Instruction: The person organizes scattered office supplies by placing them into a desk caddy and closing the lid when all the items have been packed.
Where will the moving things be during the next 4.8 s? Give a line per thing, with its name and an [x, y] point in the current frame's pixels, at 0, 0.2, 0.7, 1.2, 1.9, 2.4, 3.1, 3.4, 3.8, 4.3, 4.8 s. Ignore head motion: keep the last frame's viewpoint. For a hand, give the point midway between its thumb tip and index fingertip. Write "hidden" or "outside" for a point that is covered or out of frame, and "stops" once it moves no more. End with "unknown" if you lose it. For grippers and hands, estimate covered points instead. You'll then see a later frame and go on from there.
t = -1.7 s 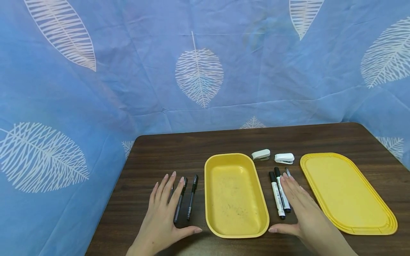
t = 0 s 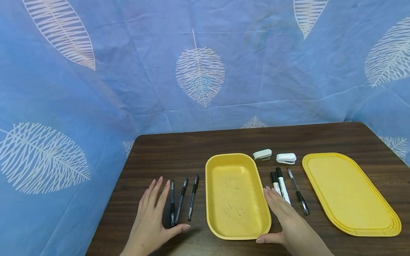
left hand: [184, 203] [183, 204] [182, 203] [178, 198] [173, 196] [170, 197] [172, 201] [173, 199] [175, 197] stops

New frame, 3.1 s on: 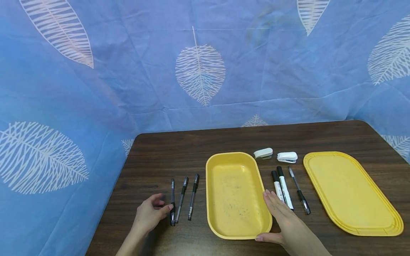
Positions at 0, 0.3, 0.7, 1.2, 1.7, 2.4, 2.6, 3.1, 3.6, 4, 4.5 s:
clear gel pen with black grip: [173, 202] [173, 202] [173, 202] [172, 203] [172, 201] [181, 191] [184, 191] [195, 188] [209, 186] [224, 189] [240, 194]
left hand: [172, 200] [173, 198] [175, 196] [175, 197] [175, 195] [185, 185] [189, 183] [200, 178] [213, 175] [230, 180] [244, 185]

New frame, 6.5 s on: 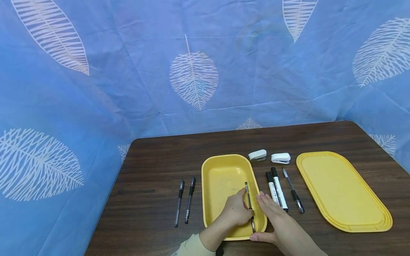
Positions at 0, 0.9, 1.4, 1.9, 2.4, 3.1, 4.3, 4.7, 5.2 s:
left hand: [253, 200] [250, 196] [244, 188] [232, 180] [215, 167] [197, 158] [165, 156] [170, 164] [174, 176]

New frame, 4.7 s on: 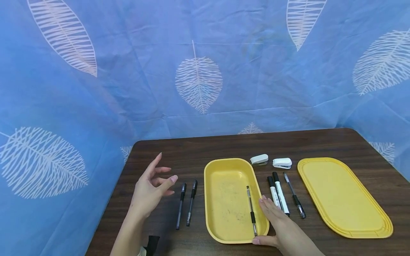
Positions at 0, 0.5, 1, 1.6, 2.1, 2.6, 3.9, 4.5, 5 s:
clear gel pen with black grip: [181, 206] [181, 206] [181, 206] [181, 206] [181, 206] [181, 206] [180, 202] [182, 194] [185, 190]
left hand: [174, 165] [177, 177] [178, 187] [180, 191] [180, 192] [183, 194] [182, 193] [185, 184] [188, 180]

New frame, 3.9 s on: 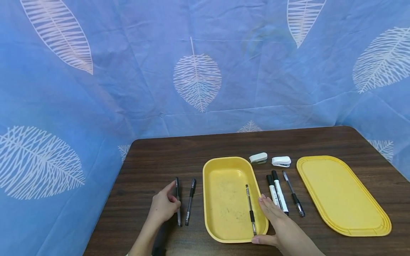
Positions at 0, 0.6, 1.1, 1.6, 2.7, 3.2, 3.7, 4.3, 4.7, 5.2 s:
clear gel pen with black grip: [178, 202] [180, 193] [184, 190] [191, 190] [211, 190] [214, 192] [217, 192] [233, 200] [241, 204] [245, 207]
left hand: [181, 192] [184, 184] [187, 180] [193, 179] [212, 177] [215, 178] [219, 180] [236, 186] [243, 191] [247, 194]

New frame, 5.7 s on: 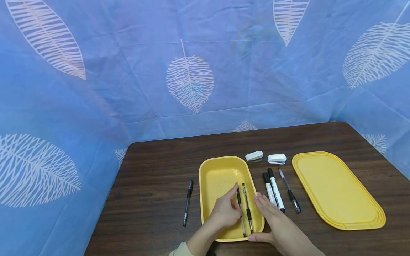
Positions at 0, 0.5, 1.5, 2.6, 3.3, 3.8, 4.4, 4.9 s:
left hand: [244, 197] [244, 201] [245, 199] [233, 184] [213, 165] [185, 158] [167, 158] [164, 165]

